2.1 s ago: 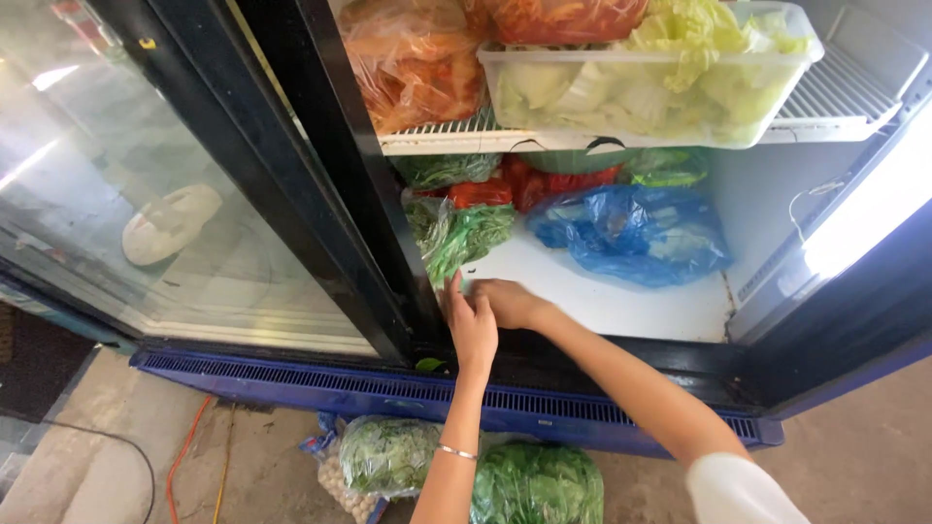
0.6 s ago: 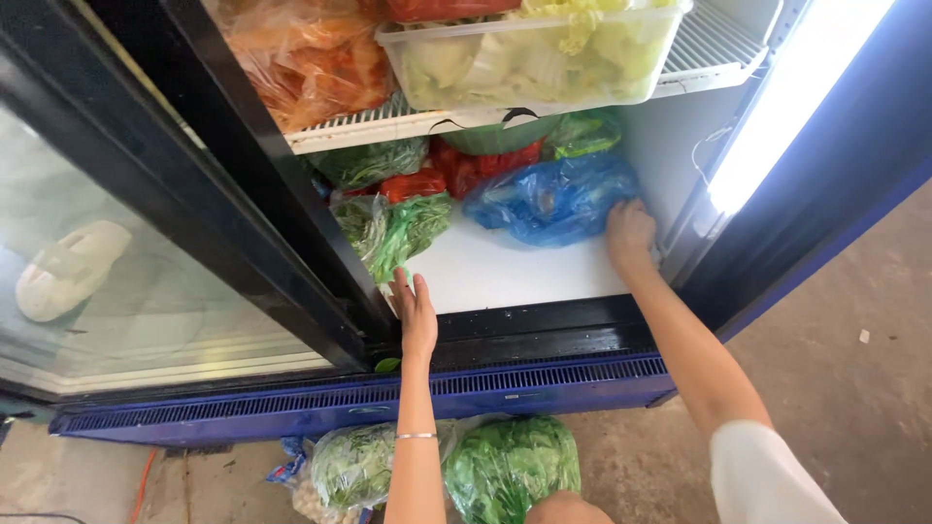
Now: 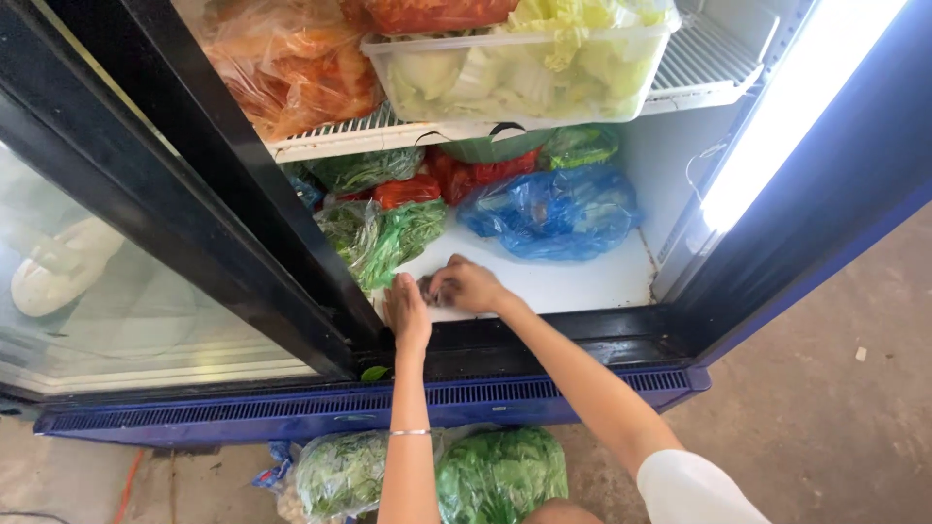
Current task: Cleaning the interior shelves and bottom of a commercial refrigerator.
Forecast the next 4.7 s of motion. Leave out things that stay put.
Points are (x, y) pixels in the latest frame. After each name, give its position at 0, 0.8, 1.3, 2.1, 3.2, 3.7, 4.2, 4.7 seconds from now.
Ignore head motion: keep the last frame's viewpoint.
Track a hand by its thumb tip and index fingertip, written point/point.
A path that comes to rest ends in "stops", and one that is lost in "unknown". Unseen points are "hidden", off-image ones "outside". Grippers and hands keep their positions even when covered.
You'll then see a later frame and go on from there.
gray cleaning rag: (435, 288) (477, 293) (429, 223) (442, 243) (424, 273) (419, 273) (436, 288) (437, 299)
blue plastic bag of food: (553, 214) (553, 214) (553, 214) (553, 214) (488, 201) (503, 238) (503, 204) (507, 222)
left hand: (410, 278)/(400, 272) (425, 285)/(407, 272) (432, 295)/(403, 271) (450, 294)/(416, 267) (457, 297)/(440, 272) (459, 295)/(434, 282) (441, 298)/(419, 279) (448, 300)/(422, 287)
right hand: (453, 295)/(438, 291) (517, 296)/(496, 293) (445, 237)/(433, 222) (456, 255)/(449, 249) (499, 137)/(497, 116) (492, 254)/(500, 222) (485, 258)/(498, 191) (500, 243)/(524, 224)

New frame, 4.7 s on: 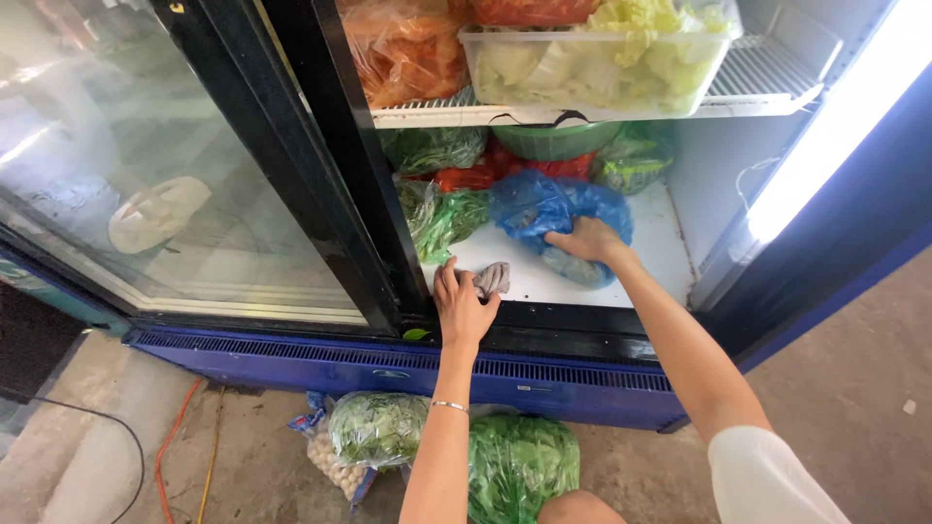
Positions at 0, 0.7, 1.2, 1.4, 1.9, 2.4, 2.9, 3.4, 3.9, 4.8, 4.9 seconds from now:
gray cleaning rag: (489, 278) (481, 291) (481, 291) (481, 291) (481, 291) (481, 291) (488, 288) (650, 201) (551, 215) (649, 212) (643, 214)
blue plastic bag of food: (562, 221) (624, 227) (596, 251) (598, 237) (629, 234) (471, 183) (440, 225) (458, 225) (446, 217) stops
left hand: (493, 291)/(470, 274) (562, 294)/(542, 265) (562, 284)/(545, 243) (555, 277)/(545, 246) (565, 266)/(547, 260) (461, 271)/(455, 256) (443, 249)/(442, 243) (496, 278)/(462, 267) (505, 271)/(491, 258) (497, 264)/(490, 254) (499, 265)/(490, 255)
right hand: (550, 245)/(576, 231) (696, 182)/(694, 173) (585, 321)/(572, 240) (607, 265)/(596, 223) (660, 211)/(643, 201) (517, 146)/(503, 143) (490, 286)/(487, 273) (626, 230)/(633, 209) (565, 230)/(568, 213) (623, 223)/(632, 217) (616, 222)/(632, 216)

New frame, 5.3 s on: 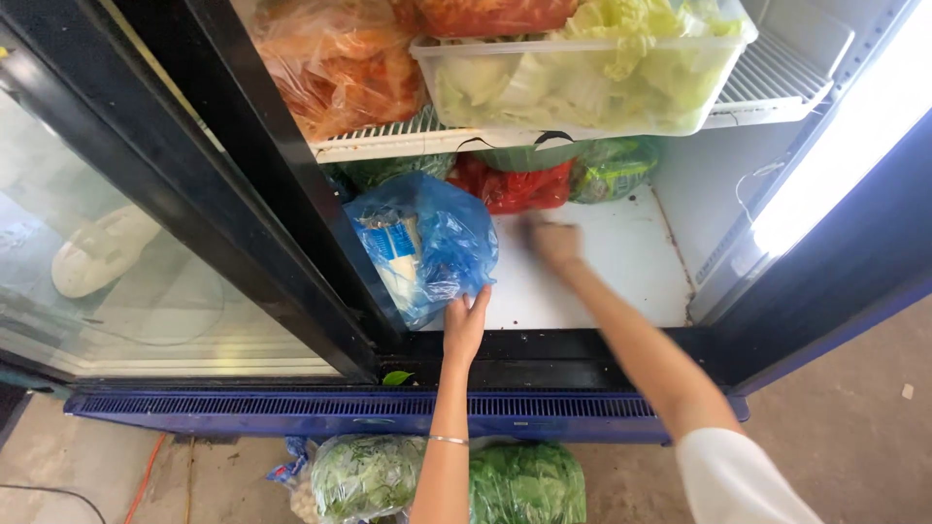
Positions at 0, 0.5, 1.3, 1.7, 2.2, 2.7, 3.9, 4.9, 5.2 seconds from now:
gray cleaning rag: (530, 227) (502, 224) (532, 225) (521, 221) (513, 239) (521, 247) (585, 210) (590, 235) (635, 213)
left hand: (486, 288)/(479, 282) (487, 289)/(474, 273) (474, 290)/(456, 284) (477, 290)/(454, 270) (486, 293)/(473, 279) (499, 295)/(484, 295) (523, 300)/(497, 269) (532, 306)/(503, 274) (529, 304)/(505, 274)
right hand: (535, 239)/(533, 227) (519, 231)/(521, 215) (526, 234)/(529, 224) (532, 226)/(537, 215) (526, 232)/(538, 218) (535, 239)/(546, 223) (578, 221)/(577, 225) (599, 241)/(597, 237) (614, 229)/(616, 223)

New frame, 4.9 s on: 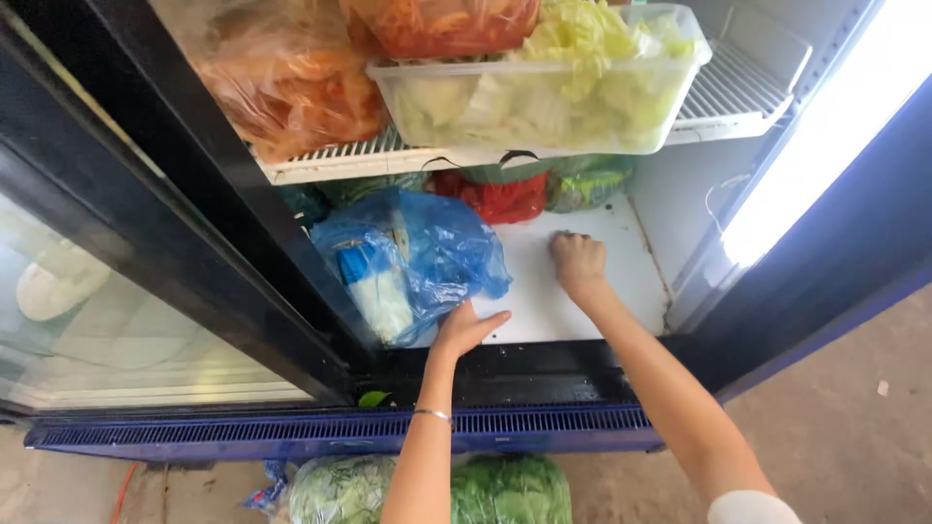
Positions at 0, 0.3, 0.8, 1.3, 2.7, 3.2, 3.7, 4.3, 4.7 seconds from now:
gray cleaning rag: (565, 237) (609, 215) (544, 223) (534, 202) (636, 265) (629, 199) (586, 296) (569, 231) (480, 258)
left hand: (507, 311)/(478, 278) (504, 309)/(480, 279) (495, 302)/(470, 276) (487, 294)/(468, 274) (493, 296)/(478, 285) (493, 300)/(479, 290) (495, 303)/(475, 291) (470, 325)/(471, 329) (494, 330)/(482, 305)
right hand: (575, 243)/(573, 238) (590, 231)/(592, 225) (536, 233)/(534, 225) (515, 215)/(518, 211) (605, 265)/(606, 256) (618, 214)/(619, 201) (599, 312)/(593, 298) (559, 245)/(557, 238) (490, 273)/(486, 267)

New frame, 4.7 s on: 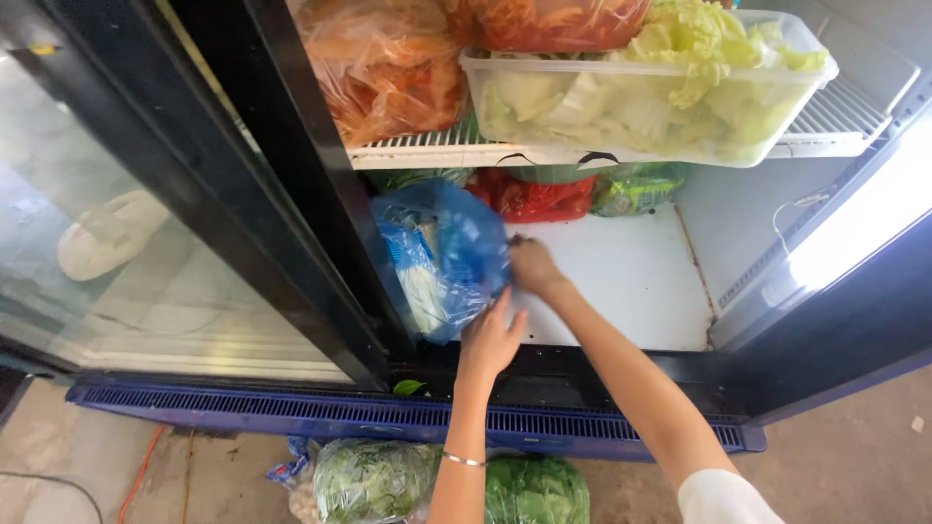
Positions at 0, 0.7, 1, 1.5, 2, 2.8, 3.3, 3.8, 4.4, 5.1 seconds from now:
gray cleaning rag: (517, 245) (528, 216) (536, 235) hidden hidden (552, 274) (731, 306) (731, 306) (651, 288) outside
blue plastic bag of food: (443, 258) (470, 239) (475, 229) (466, 224) (467, 216) (467, 226) (475, 237) (505, 228) stops
dark patterned fabric pouch: hidden hidden (416, 471) (431, 463) (416, 459) (450, 480) (486, 490) (619, 289) (349, 476) outside
left hand: (530, 316)/(518, 291) (530, 301)/(495, 271) (521, 283)/(499, 252) (499, 265)/(501, 251) (497, 274)/(485, 240) (506, 271)/(503, 250) (532, 294)/(527, 270) (589, 337)/(544, 279) (335, 428)/(338, 433) (472, 500)/(469, 489)
right hand: (523, 261)/(520, 255) (531, 240)/(525, 231) (538, 251)/(539, 245) (537, 242)/(534, 231) (536, 224)/(536, 222) (575, 283)/(566, 275) (571, 497)/(543, 485) (635, 278)/(628, 270) (628, 289)/(625, 273) (572, 521)/(534, 478)

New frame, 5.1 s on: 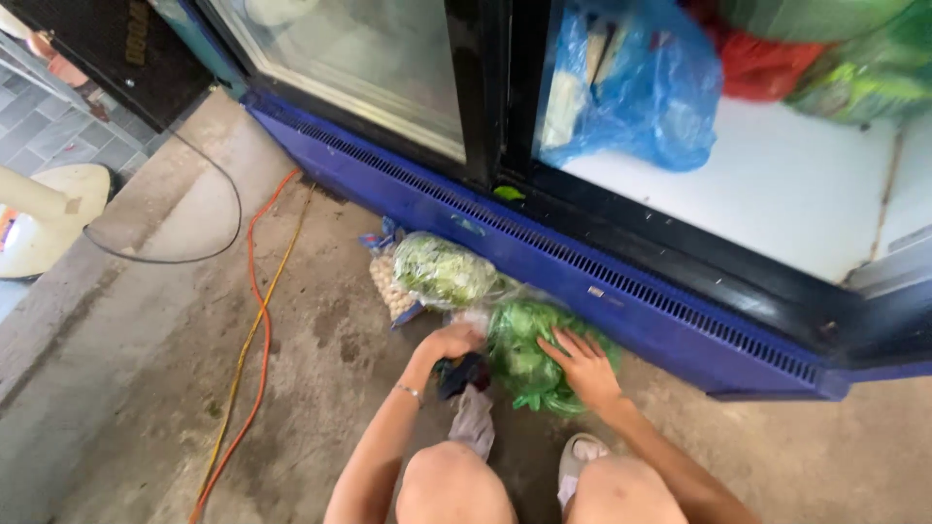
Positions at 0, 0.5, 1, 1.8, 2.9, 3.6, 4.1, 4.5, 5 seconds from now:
green bag of leafy vegetables: (548, 354) (793, 166) (810, 122) stops
clear bag of greens: (443, 271) (443, 271) (444, 268) (682, 115) (658, 88) stops
clear bag with pink and lime-green contents: (472, 322) (472, 322) (472, 322) (472, 322) (500, 309) (639, 6) outside stops
blue-edged packet of small white balls: (390, 277) (390, 277) (390, 277) (390, 277) (390, 277) (390, 277) (380, 271) (383, 272) (368, 271)
dark patterned fabric pouch: (460, 376) (400, 347) (430, 308) (565, 182) (449, 295) (457, 293) (383, 354) (382, 332) (370, 348)
left hand: (480, 345)/(481, 339) (411, 322)/(430, 319) (437, 290)/(421, 242) (584, 122)/(588, 73) (466, 244)/(489, 235) (479, 252)/(474, 245) (377, 320)/(383, 307) (372, 313)/(352, 285) (363, 317)/(364, 294)
right hand: (556, 381)/(539, 333) (840, 213)/(815, 186) (472, 288)/(470, 259) (753, 142)/(749, 145) (484, 302)/(488, 206) (589, 73)/outside (383, 264)/(385, 244) (381, 282)/(398, 272) (398, 278)/(403, 285)

